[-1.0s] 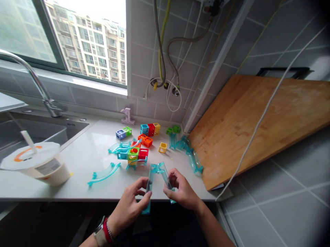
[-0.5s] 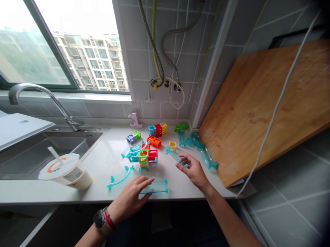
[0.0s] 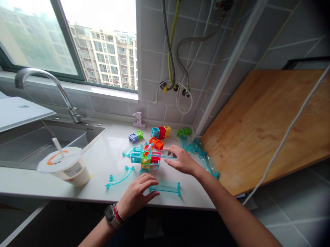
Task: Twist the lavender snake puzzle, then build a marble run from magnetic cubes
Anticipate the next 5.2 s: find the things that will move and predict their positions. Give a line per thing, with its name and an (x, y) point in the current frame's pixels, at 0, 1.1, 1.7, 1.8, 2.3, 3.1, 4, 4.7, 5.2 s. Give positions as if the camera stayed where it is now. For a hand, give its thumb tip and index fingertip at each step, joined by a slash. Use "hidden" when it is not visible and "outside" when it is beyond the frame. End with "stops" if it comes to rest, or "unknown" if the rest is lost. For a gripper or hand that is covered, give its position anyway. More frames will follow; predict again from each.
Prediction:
yellow magnetic cube: (174, 151) (174, 151) (174, 151) (174, 151) (174, 151) (171, 161) stops
left hand: (157, 192)/(159, 186) (150, 158)/(155, 156) (150, 159)/(153, 155) (150, 159)/(153, 155) (149, 159)/(152, 155) (149, 159)/(152, 155) (150, 160)/(152, 156) (149, 160)/(153, 155) (147, 160)/(149, 152)
right hand: (166, 160)/(162, 150) (170, 161)/(164, 148) (174, 165)/(177, 152) (174, 167)/(177, 153) (175, 156)/(176, 146) (173, 167)/(177, 153) (171, 168)/(173, 157) stops

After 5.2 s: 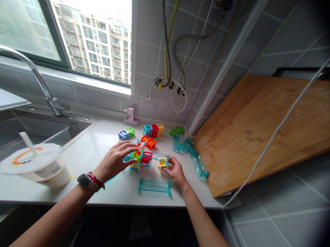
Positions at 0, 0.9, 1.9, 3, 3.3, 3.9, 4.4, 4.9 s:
green magnetic cube: (174, 132) (174, 132) (174, 132) (172, 132) (175, 126) (173, 167) (176, 168) (157, 173)
left hand: (137, 160)/(140, 151) (140, 158)/(140, 158) stops
right hand: (161, 168)/(165, 158) (162, 166)/(167, 157) (167, 167)/(171, 154) (170, 132)/(173, 131) (174, 124)/(177, 123) (172, 171)/(174, 160) (174, 172)/(176, 160) (155, 178)/(158, 166)

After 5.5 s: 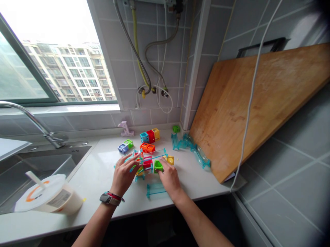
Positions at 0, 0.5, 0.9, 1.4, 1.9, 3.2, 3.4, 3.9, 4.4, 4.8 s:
left hand: (141, 165)/(140, 166) (140, 165)/(139, 167) (140, 165)/(139, 166) (140, 165)/(139, 166) (141, 165)/(141, 165) (145, 165)/(144, 154) (154, 164)/(158, 152) (154, 165)/(158, 159) (153, 167)/(157, 153) (150, 172)/(154, 155)
right hand: (160, 171)/(157, 158) (159, 166)/(158, 156) (162, 168)/(159, 160) (166, 163)/(167, 155) (164, 161)/(167, 157) (161, 169)/(162, 158) (161, 169)/(161, 158) (161, 170)/(160, 157) (160, 169)/(162, 157) (160, 168)/(162, 154)

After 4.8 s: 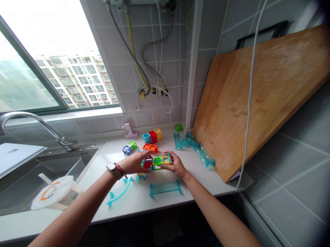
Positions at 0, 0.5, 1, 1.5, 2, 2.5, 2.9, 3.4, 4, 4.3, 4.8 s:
straight teal track piece: (157, 161) (157, 161) (158, 161) (160, 158) (163, 154) stops
yellow magnetic cube: (166, 161) (167, 160) (167, 161) (169, 157) (171, 153) (172, 154) stops
green magnetic cube: (157, 162) (158, 162) (159, 162) (161, 159) (164, 155) stops
joined blue and green cubes: (129, 148) (129, 148) (129, 148) (129, 148) (129, 148) (129, 148) (129, 148) (129, 147) (117, 161) (120, 169) (122, 170)
left hand: (151, 172)/(155, 155) (151, 171)/(153, 152) (125, 167)/(123, 160) (133, 171)/(129, 162) (139, 170)/(135, 160) (138, 170)/(135, 157) (121, 148)/(119, 145) (131, 144)/(128, 140) (118, 165)/(115, 162) (124, 171)/(117, 169) (127, 173)/(116, 163)
right hand: (162, 168)/(164, 154) (162, 168)/(164, 153) (163, 170)/(165, 152) (165, 163)/(169, 148) (167, 158)/(171, 144) (167, 160)/(170, 146) stops

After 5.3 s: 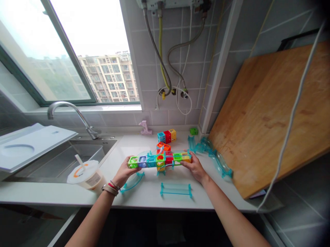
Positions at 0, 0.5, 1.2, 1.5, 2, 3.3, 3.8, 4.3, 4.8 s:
left hand: (141, 168)/(137, 158) (139, 168)/(134, 152) (141, 168)/(139, 156) (140, 168)/(139, 157) (139, 169)/(136, 154) (132, 166)/(131, 156) (132, 169)/(129, 158) (133, 169)/(132, 160) (133, 169)/(132, 160)
right hand: (182, 162)/(185, 151) (182, 162)/(185, 149) (182, 162)/(185, 150) (182, 162)/(185, 150) (182, 163)/(185, 149) (183, 162)/(190, 148) (183, 164)/(191, 149) (196, 157)/(202, 147) (209, 137)/(212, 136)

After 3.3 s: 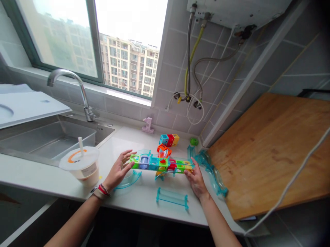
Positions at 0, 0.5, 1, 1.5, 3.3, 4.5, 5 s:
straight teal track piece: (191, 152) (191, 152) (191, 152) (191, 152) (191, 154) (153, 175) (147, 173)
left hand: (134, 163)/(133, 152) (133, 166)/(131, 154) (134, 166)/(134, 157) (134, 167)/(133, 156) (133, 168)/(134, 157) (133, 168)/(135, 158) (132, 169)/(136, 160)
right hand: (186, 171)/(192, 158) (185, 173)/(193, 159) (199, 169)/(206, 161) (216, 153)/(216, 152) (186, 141)/(189, 140) (166, 173)/(165, 175) (162, 172)/(166, 173)

